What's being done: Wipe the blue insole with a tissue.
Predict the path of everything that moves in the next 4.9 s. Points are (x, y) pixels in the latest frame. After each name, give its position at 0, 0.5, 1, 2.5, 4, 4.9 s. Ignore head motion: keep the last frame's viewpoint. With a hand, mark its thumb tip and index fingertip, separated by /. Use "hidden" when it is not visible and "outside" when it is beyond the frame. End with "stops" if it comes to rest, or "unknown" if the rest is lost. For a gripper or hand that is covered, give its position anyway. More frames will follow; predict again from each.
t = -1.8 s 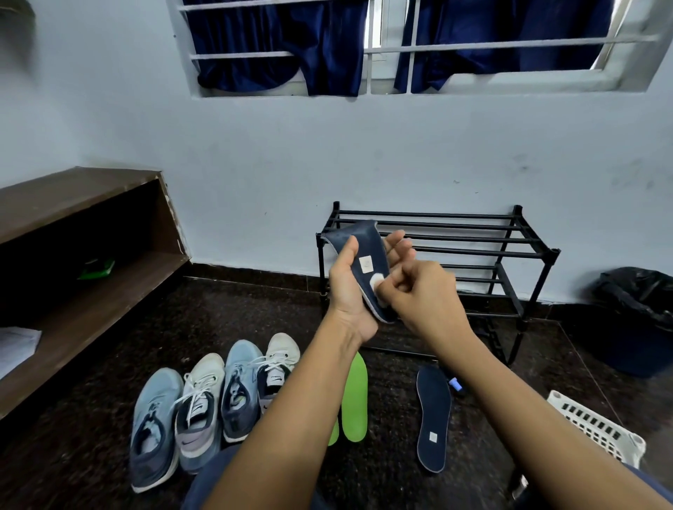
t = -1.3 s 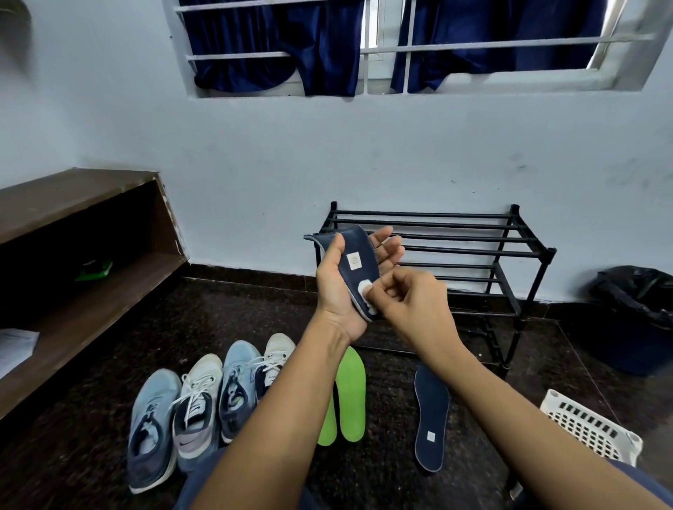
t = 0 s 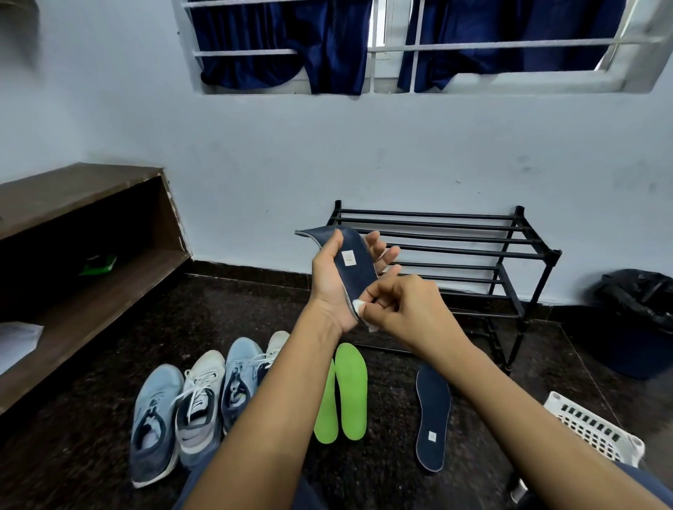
dark blue insole: (347, 241) (355, 249) (357, 248) (355, 247) (357, 254) (373, 254)
small white tissue: (360, 308) (358, 304) (361, 301) (354, 292) (355, 304) (363, 288)
left hand: (343, 228)/(381, 240) (347, 233)/(388, 247) (354, 232)/(388, 253) (351, 233)/(388, 245) (349, 235)/(386, 246) (368, 240)/(405, 255)
right hand: (358, 306)/(359, 309) (358, 305)/(358, 305) (359, 299)/(362, 302) (355, 290)/(357, 292) (354, 302)/(358, 305) (364, 287)/(368, 287)

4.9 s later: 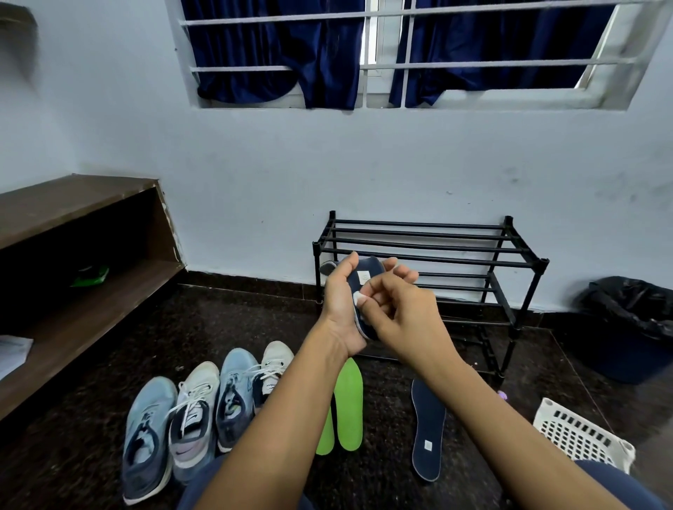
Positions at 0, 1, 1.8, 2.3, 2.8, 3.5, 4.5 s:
dark blue insole: (367, 265) (361, 262) (339, 257) (341, 260) (342, 258) (345, 256) (335, 266)
left hand: (362, 252)/(398, 266) (342, 239)/(394, 263) (328, 230)/(364, 253) (331, 231)/(367, 259) (333, 230)/(371, 254) (341, 233)/(369, 263) (324, 233)/(354, 258)
right hand: (359, 297)/(363, 297) (364, 285)/(367, 283) (358, 292)/(361, 296) (363, 296)/(365, 296) (365, 288)/(366, 286) (362, 282)/(365, 287) (354, 298)/(356, 310)

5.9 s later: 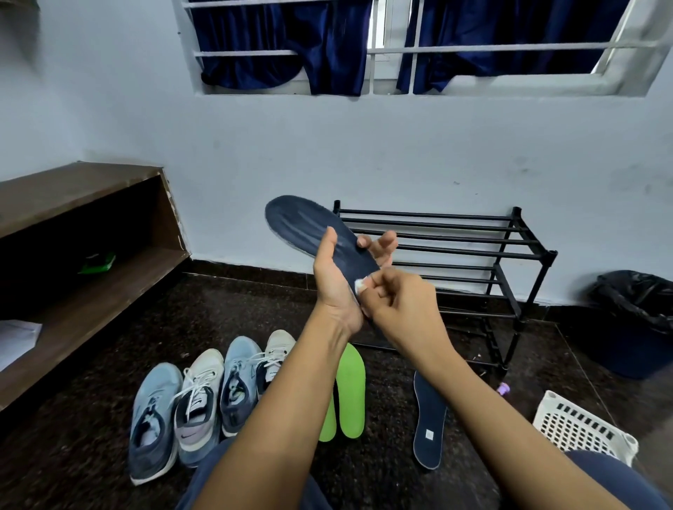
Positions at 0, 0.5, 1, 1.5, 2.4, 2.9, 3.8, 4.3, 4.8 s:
small white tissue: (360, 285) (365, 270) (368, 286) (355, 269) (370, 270) (356, 283) (374, 269) (363, 285) (359, 275)
left hand: (339, 226)/(366, 249) (346, 228)/(371, 253) (325, 226)/(354, 246) (339, 230)/(367, 254) (339, 221)/(371, 244) (342, 225)/(373, 248) (343, 228)/(383, 249) (337, 229)/(375, 248) (345, 228)/(393, 250)
right hand: (359, 282)/(362, 292) (367, 266)/(369, 275) (366, 284)/(368, 294) (356, 268)/(358, 275) (368, 265)/(371, 275) (356, 281)/(358, 288) (374, 264)/(374, 274) (363, 280)/(366, 292) (359, 277)/(360, 282)

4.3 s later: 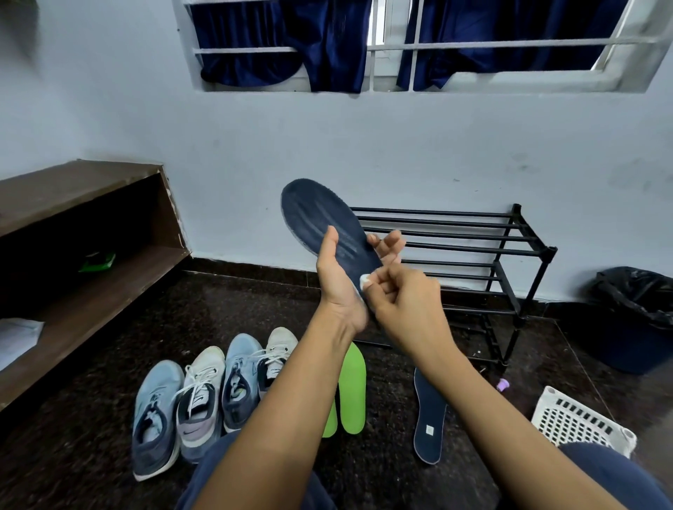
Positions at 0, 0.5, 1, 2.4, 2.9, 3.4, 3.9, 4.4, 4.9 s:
dark blue insole: (351, 253) (359, 251) (360, 248) (368, 265) (373, 272) (373, 274) (368, 272) stops
small white tissue: (365, 281) (361, 271) (364, 262) (370, 275) (383, 267) (386, 270) (380, 282) (378, 285) (367, 290)
left hand: (339, 225)/(377, 244) (347, 224)/(394, 245) (348, 223)/(402, 245) (349, 220)/(394, 240) (358, 223)/(406, 245) (356, 224)/(399, 244) (348, 222)/(391, 241) (348, 220)/(394, 238) (354, 222)/(397, 239)
right hand: (364, 275)/(368, 288) (361, 273)/(362, 277) (368, 259)/(369, 265) (371, 269)/(375, 282) (383, 257)/(386, 273) (385, 263)/(390, 279) (382, 276)/(389, 293) (378, 275)/(385, 293) (368, 282)/(372, 296)

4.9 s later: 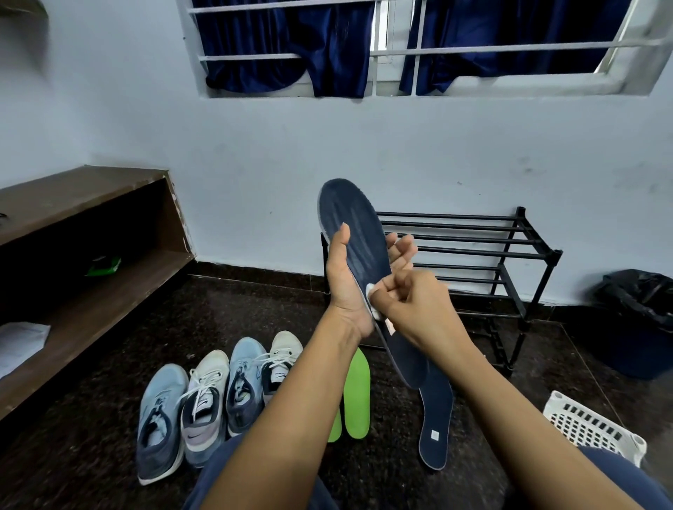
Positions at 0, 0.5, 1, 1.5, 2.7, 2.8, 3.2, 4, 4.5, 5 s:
dark blue insole: (371, 276) (375, 275) (369, 273) (374, 277) (368, 282) (378, 288) (377, 287) (380, 284) (388, 287) (392, 292)
small white tissue: (371, 294) (373, 295) (365, 300) (380, 289) (361, 299) (373, 284) (374, 280) (386, 267) (389, 273) (395, 274)
left hand: (358, 227)/(401, 243) (364, 227)/(406, 243) (368, 222)/(403, 234) (375, 225)/(408, 241) (367, 226)/(402, 242) (379, 230)/(410, 248) (369, 228)/(406, 247) (369, 229)/(411, 247) (388, 228)/(428, 249) (374, 224)/(428, 253)
right hand: (372, 286)/(377, 300) (371, 288)/(375, 300) (364, 290)/(368, 304) (378, 281)/(382, 296) (356, 293)/(359, 303) (377, 277)/(381, 288) (377, 273)/(380, 283) (387, 265)/(393, 272) (389, 270)/(391, 276) (396, 271)/(397, 276)

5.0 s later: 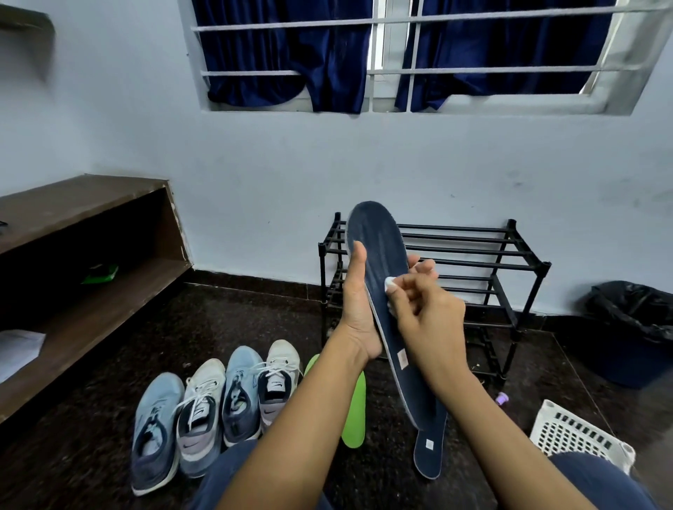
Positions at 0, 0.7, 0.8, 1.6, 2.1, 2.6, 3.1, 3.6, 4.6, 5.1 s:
dark blue insole: (387, 303) (371, 301) (381, 303) (374, 305) (395, 314) (398, 318) (371, 311) (370, 314) (391, 322) (399, 319)
small white tissue: (389, 285) (364, 319) (378, 303) (366, 308) (401, 279) (402, 281) (377, 315) (370, 332) (395, 290) (402, 294)
left hand: (370, 239)/(421, 266) (362, 241)/(412, 259) (374, 242)/(417, 264) (368, 243)/(412, 258) (407, 256)/(433, 270) (404, 259)/(431, 271) (347, 242)/(401, 258) (371, 248)/(414, 259) (396, 257)/(421, 265) (411, 263)/(431, 267)
right hand: (391, 283)/(391, 288) (360, 313)/(363, 318) (379, 298)/(382, 306) (362, 304)/(365, 309) (401, 274)/(404, 282) (402, 277)/(404, 285) (374, 310)/(379, 317) (363, 326)/(367, 332) (394, 283)/(395, 290) (402, 285)/(403, 295)

